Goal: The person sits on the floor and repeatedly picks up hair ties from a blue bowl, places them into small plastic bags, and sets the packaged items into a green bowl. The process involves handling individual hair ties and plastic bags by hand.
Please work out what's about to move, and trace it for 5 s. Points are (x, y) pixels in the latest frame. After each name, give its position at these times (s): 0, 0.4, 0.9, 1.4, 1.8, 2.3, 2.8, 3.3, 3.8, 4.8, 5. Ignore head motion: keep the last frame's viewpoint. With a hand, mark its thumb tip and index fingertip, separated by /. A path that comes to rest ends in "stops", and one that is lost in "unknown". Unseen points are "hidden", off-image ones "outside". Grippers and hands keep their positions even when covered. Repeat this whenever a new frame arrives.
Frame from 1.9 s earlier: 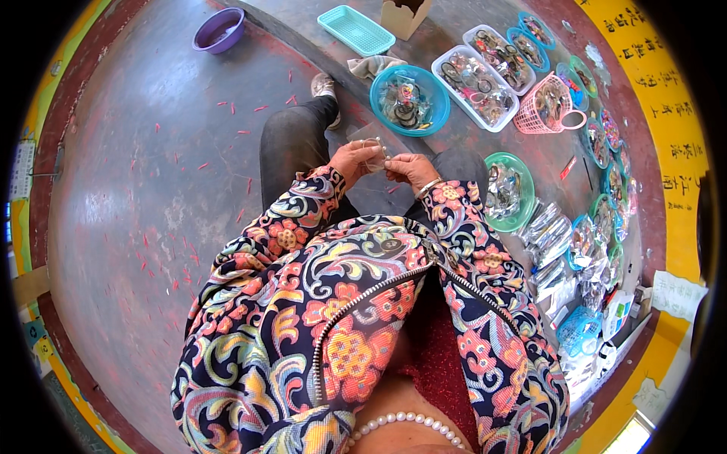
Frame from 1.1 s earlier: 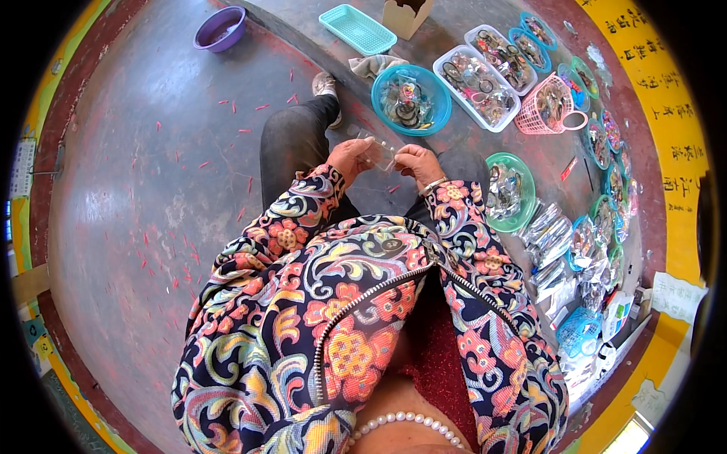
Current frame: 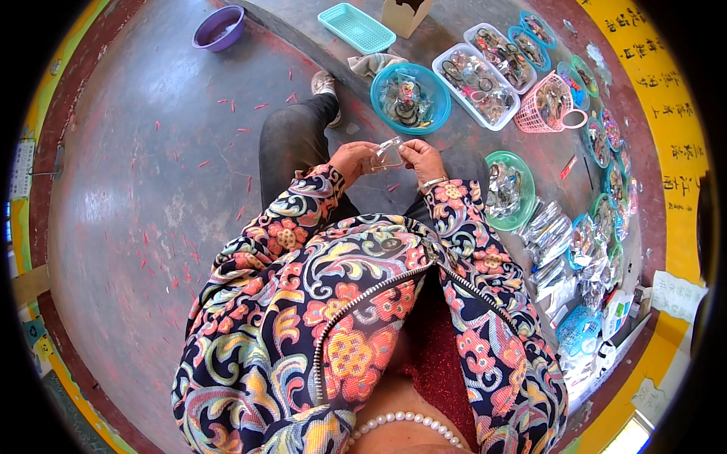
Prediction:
clear plastic bag with thin hair tie: (386, 154) (383, 160) (386, 164) (381, 160) (382, 157) (387, 154) (512, 185) hidden hidden hidden hidden
left hand: (371, 149)/(381, 150) (377, 152)/(385, 153) (382, 155)/(386, 158) (377, 146)/(383, 150) (377, 148)/(383, 151) (379, 158)/(380, 161) (376, 152)/(377, 159) (374, 154)/(374, 160) (377, 158)/(377, 164) (392, 174)/(391, 178) (392, 170)/(392, 175)
right hand: (402, 147)/(401, 150) (399, 148)/(398, 150) (397, 150)/(397, 149) (395, 156)/(395, 157) (396, 151)/(396, 151) (402, 147)/(399, 148) (521, 185)/(518, 182) (510, 219)/(514, 216) (488, 134)/(488, 129) (405, 105)/(408, 100) (408, 101)/(411, 94)

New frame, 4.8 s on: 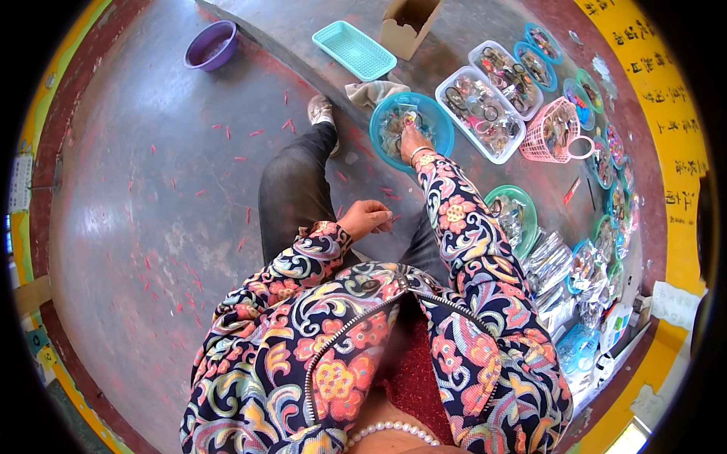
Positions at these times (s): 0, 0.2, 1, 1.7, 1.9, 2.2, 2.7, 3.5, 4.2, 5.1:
clear plastic bag with colorful beaded hair tie: (410, 118) (415, 120) (375, 182) (387, 205) (387, 202) (381, 195) (391, 205) (388, 201) (385, 202) (389, 207)
left hand: (390, 214)/(390, 217) (390, 211)/(390, 215) (380, 192)/(388, 190) (388, 207)/(390, 208) (387, 203)/(388, 203) (381, 196)/(382, 194) (385, 202)/(385, 199) (384, 201)/(386, 202) (383, 195)/(386, 195) (389, 210)/(390, 210)
right hand: (407, 135)/(410, 128) (410, 131)/(414, 123) (402, 208)/(403, 193) (394, 206)/(392, 204) (393, 208)/(393, 207) (390, 206)/(389, 206) (403, 194)/(401, 193) (397, 201)/(397, 199) (394, 204)/(394, 202) (398, 197)/(396, 198)

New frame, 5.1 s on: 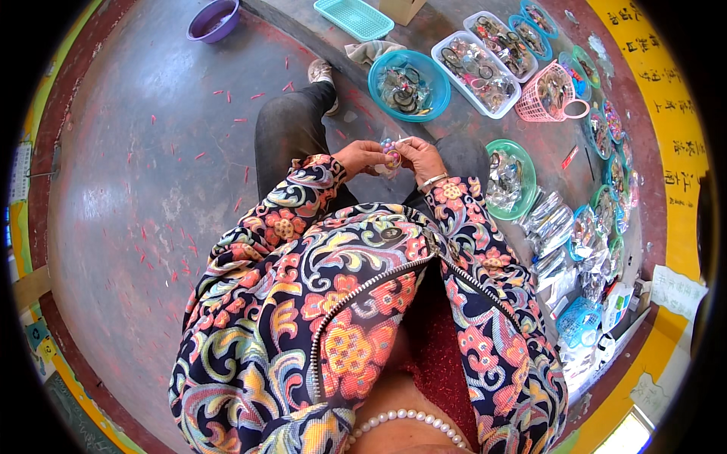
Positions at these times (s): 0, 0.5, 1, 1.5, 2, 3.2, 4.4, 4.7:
clear plastic bag with colorful beaded hair tie: (390, 155) (389, 146) (394, 141) (390, 153) (385, 142) (383, 142) (391, 140) (390, 140)
left hand: (389, 158)/(391, 159) (386, 144)/(388, 150) (386, 154)/(384, 158) (390, 158)/(389, 159) (386, 151)/(387, 153) (378, 143)/(380, 135) (381, 145)/(382, 144) (385, 148)/(389, 146)

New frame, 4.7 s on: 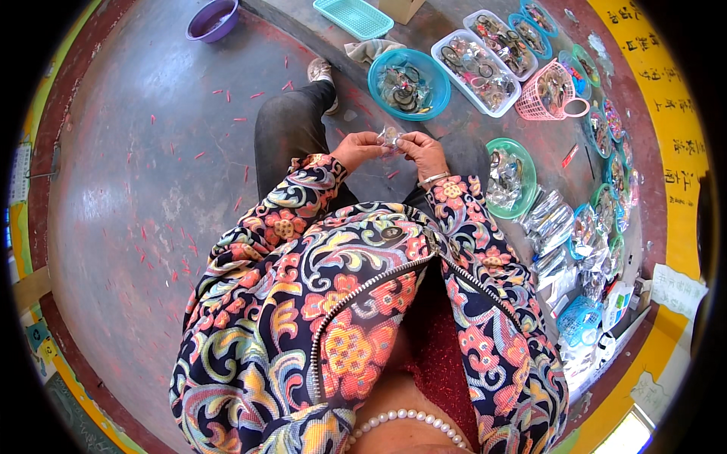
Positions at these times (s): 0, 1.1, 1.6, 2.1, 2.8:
clear plastic bag with colorful beaded hair tie: (390, 140) (396, 142) (387, 151) (394, 154) (462, 133)
right hand: (400, 141)/(399, 140) (397, 148)/(397, 141) (395, 148)/(396, 144) (398, 146)/(398, 146) (471, 140)/(468, 137)

